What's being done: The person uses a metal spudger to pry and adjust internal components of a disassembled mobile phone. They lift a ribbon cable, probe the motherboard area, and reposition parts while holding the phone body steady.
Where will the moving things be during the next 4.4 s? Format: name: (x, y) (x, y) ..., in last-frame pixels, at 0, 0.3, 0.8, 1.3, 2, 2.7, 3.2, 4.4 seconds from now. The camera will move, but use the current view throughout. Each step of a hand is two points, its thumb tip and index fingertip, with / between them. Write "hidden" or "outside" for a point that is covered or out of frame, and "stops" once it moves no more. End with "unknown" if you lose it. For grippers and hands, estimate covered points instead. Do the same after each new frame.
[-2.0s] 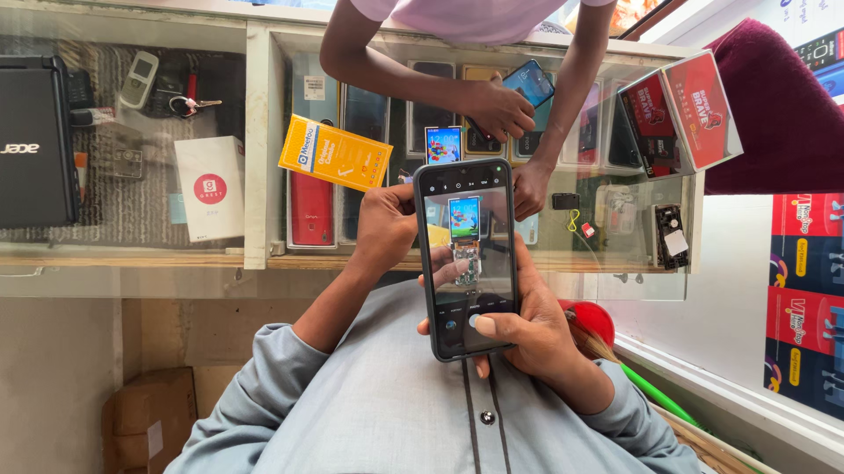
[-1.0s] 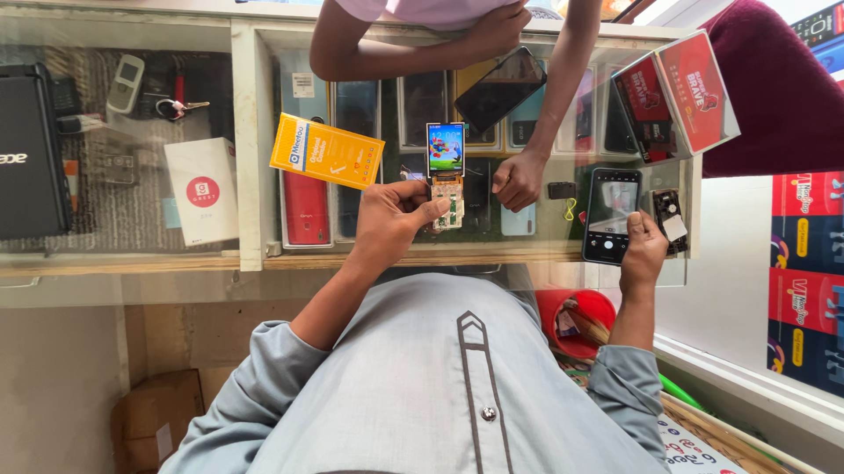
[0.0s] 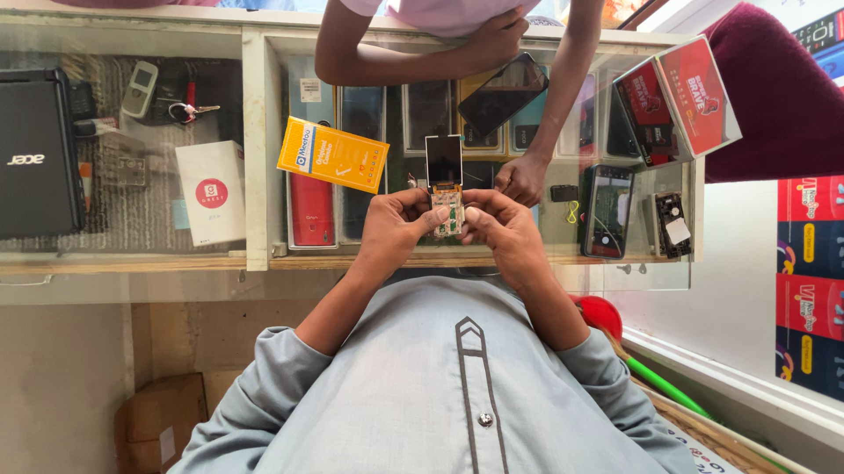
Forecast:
phone circuit board with screen: (446, 187) (436, 188) (428, 205) (436, 214) (459, 226) (516, 229) (549, 244) (593, 365)
small black phone battery: hidden hidden (468, 215) (465, 204) (461, 185) (461, 185) (461, 185) hidden
left hand: (446, 214)/(446, 205) (440, 214)/(442, 199) (426, 204)/(431, 195) (425, 211)/(434, 208) (435, 225)/(426, 204) (512, 236)/(516, 228) (547, 247)/(553, 247) (595, 366)/(591, 365)
right hand: (470, 209)/(458, 198) (461, 209)/(451, 199) (482, 227)/(481, 218) (455, 239)/(454, 215) (478, 220)/(480, 203) (607, 268)/(607, 254) outside outside

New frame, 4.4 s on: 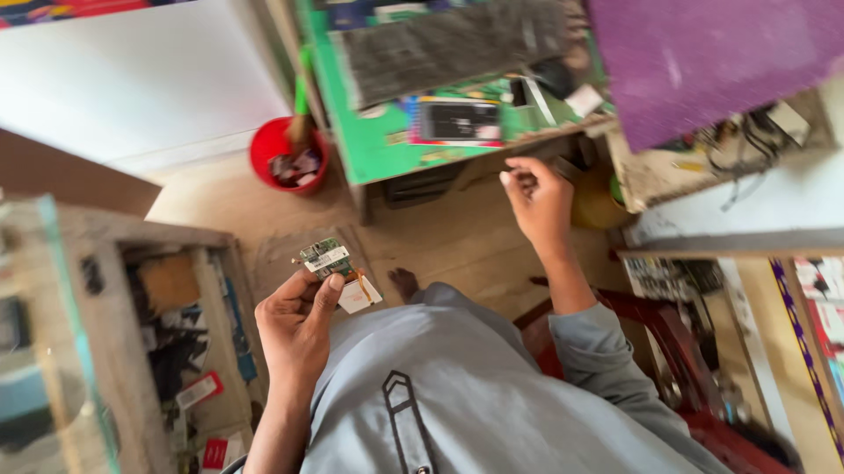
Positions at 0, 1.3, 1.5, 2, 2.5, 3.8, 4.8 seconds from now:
phone circuit board with screen: (339, 273) (387, 261) (379, 252) (389, 249) (386, 244) outside outside
black phone housing: hidden (467, 169) (463, 166) (487, 195) (472, 199) outside outside
left hand: (338, 275)/(341, 269) (386, 263)/(388, 266) (378, 254)/(383, 253) (389, 254)/(389, 252) (386, 249)/(388, 248) outside outside
right hand: (505, 177)/(509, 166) (486, 175)/(473, 152) (480, 176)/(467, 152) (488, 209)/(483, 177) (475, 214)/(474, 178) outside/(184, 444) outside

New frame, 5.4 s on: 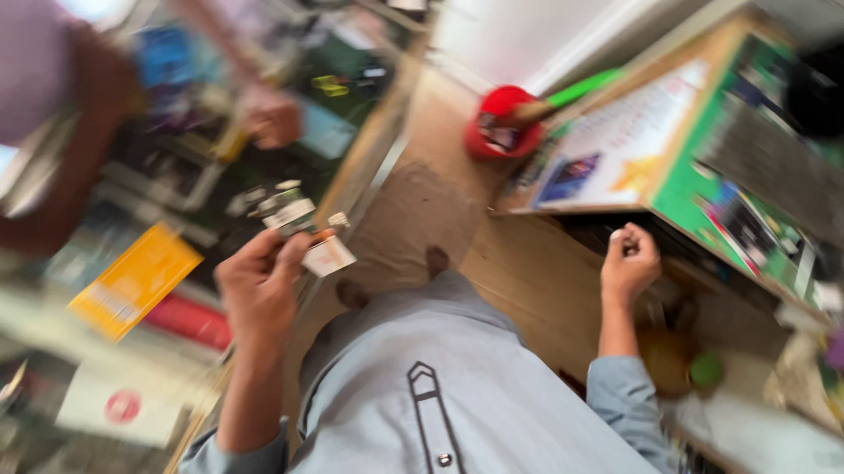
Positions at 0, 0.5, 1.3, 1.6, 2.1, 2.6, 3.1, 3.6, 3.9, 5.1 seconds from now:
phone circuit board with screen: (303, 229) (447, 257) (337, 272) (245, 350) (191, 363) (182, 338) (170, 336) (174, 349) (213, 337) (257, 311)
black phone housing: (215, 254) (229, 297) (229, 297) (229, 297) (229, 297) (229, 297) (229, 297) (229, 297) (229, 297) (264, 288)
thin metal spudger: (804, 270) (790, 274) (550, 223) (294, 276) (238, 273) hidden hidden hidden hidden (223, 262)
left hand: (301, 236)/(308, 229) (448, 263)/(448, 267) (339, 279)/(346, 269) (242, 355)/(251, 339) (187, 372)/(199, 356) (172, 353)/(186, 334) (170, 353)/(176, 334) (179, 354)/(159, 342) (211, 345)/(184, 333) (257, 314)/(233, 289)
right hand: (618, 228)/(626, 223) (779, 287)/(794, 286) (561, 214)/(562, 198) (357, 247)/(363, 241) (298, 230)/(304, 217) (194, 324)/(193, 314) (176, 333)/(173, 317) (184, 328)/(170, 327) (192, 302)/(199, 321) (268, 304)/(251, 288)

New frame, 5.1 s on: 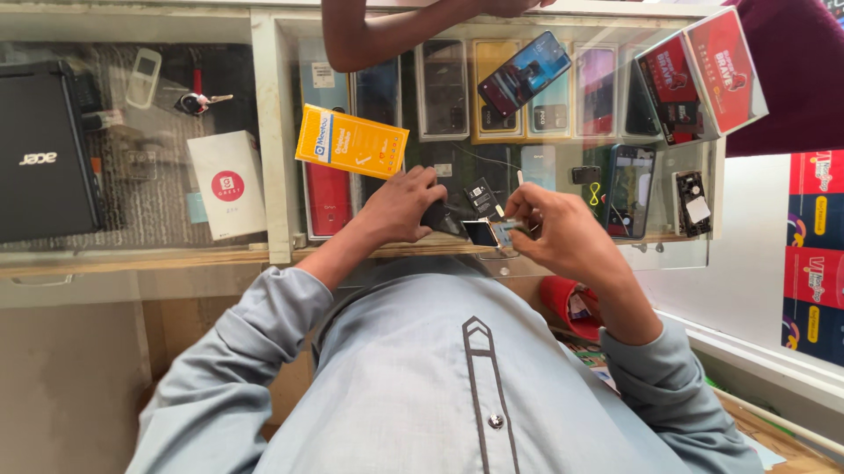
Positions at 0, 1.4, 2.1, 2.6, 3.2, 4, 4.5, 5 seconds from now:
phone circuit board with screen: (496, 233) (470, 220) (470, 222) (469, 224) (476, 229) (472, 231) stops
black phone housing: (443, 220) (461, 219) (461, 223) (460, 227) (467, 232) (468, 235) stops
left hand: (428, 232)/(439, 201) (446, 209)/(463, 195) (455, 213)/(466, 205) (458, 218)/(469, 207) (461, 222)/(471, 217) (460, 222)/(473, 217) (465, 226)/(481, 220) (450, 215)/(460, 210)
right hand: (511, 236)/(513, 215) (472, 183)/(478, 156) (472, 181)/(491, 156) (480, 186)/(501, 161) (485, 186)/(510, 165) (508, 193)/(506, 161) (504, 206)/(494, 188) (496, 204)/(489, 189)

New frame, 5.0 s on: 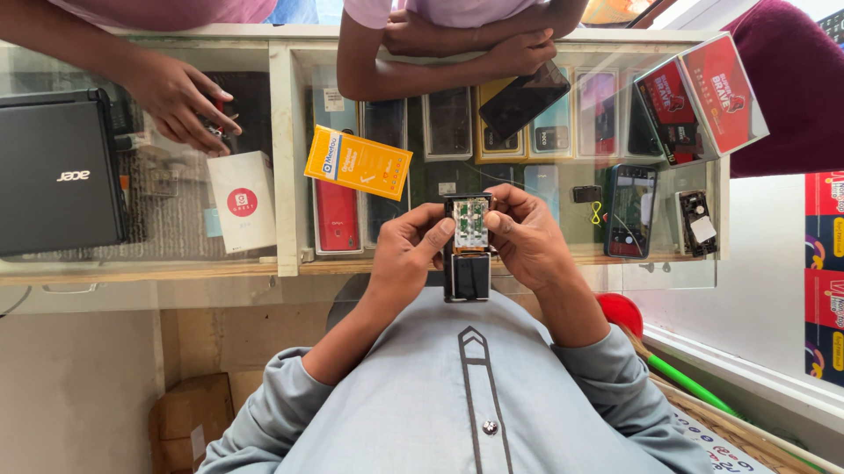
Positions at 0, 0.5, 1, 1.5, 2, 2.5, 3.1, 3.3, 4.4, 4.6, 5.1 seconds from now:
phone circuit board with screen: (471, 246) (472, 250) (473, 248) (477, 256) (462, 265) (460, 265) (462, 270) (461, 270) (458, 272) (456, 270) (436, 249)
black phone housing: (467, 248) (469, 250) (470, 248) (475, 257) (460, 265) (459, 265) (461, 270) (459, 270) (455, 272) (455, 270) (435, 249)
left hand: (450, 224)/(460, 221) (450, 228)/(459, 222) (449, 229)/(459, 221) (456, 234)/(463, 230) (453, 233)/(457, 236) (453, 231)/(458, 230) (457, 233)/(463, 233) (458, 234)/(463, 234) (455, 234)/(457, 236) (449, 230)/(454, 233) (419, 215)/(430, 209)
right hand: (494, 214)/(488, 201) (485, 218)/(479, 200) (483, 218)/(480, 198) (478, 230)/(472, 200) (471, 246)/(467, 216) (480, 235)/(480, 202) (494, 222)/(497, 219) (496, 222)/(497, 215) (485, 228)/(489, 218) (489, 231)/(483, 212) (547, 203)/(553, 199)

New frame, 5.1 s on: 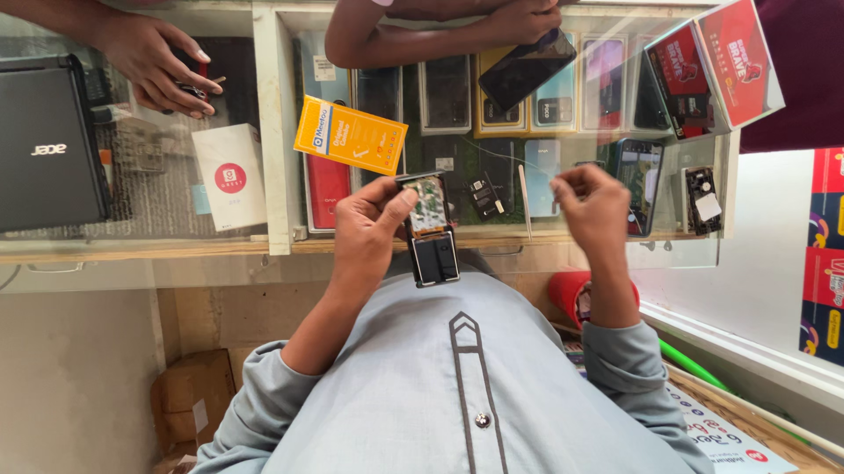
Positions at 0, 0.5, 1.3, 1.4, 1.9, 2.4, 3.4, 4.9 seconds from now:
phone circuit board with screen: (430, 230) (443, 233) (455, 234) (454, 234) (449, 236) (448, 236) (459, 254) (457, 257)
black phone housing: (429, 230) (441, 233) (452, 234) (451, 234) (447, 236) (447, 234) (459, 252) (456, 254)
thin metal spudger: (525, 200) (553, 195) hidden hidden (576, 261) (564, 270) (511, 197) (508, 205)
left hand: (411, 194)/(423, 188) (421, 198)/(433, 181) (432, 201)/(445, 183) (432, 201)/(445, 183) (429, 201)/(441, 183) (428, 202)/(440, 186) (447, 221)/(458, 203) (455, 222)/(461, 210)
right hand: (549, 180)/(555, 177) (541, 190)/(544, 173) (502, 217)/(511, 213) (504, 216)/(511, 211) (489, 220)/(498, 218) (480, 225)/(493, 226) (486, 221)/(481, 214) (484, 213)/(485, 218)

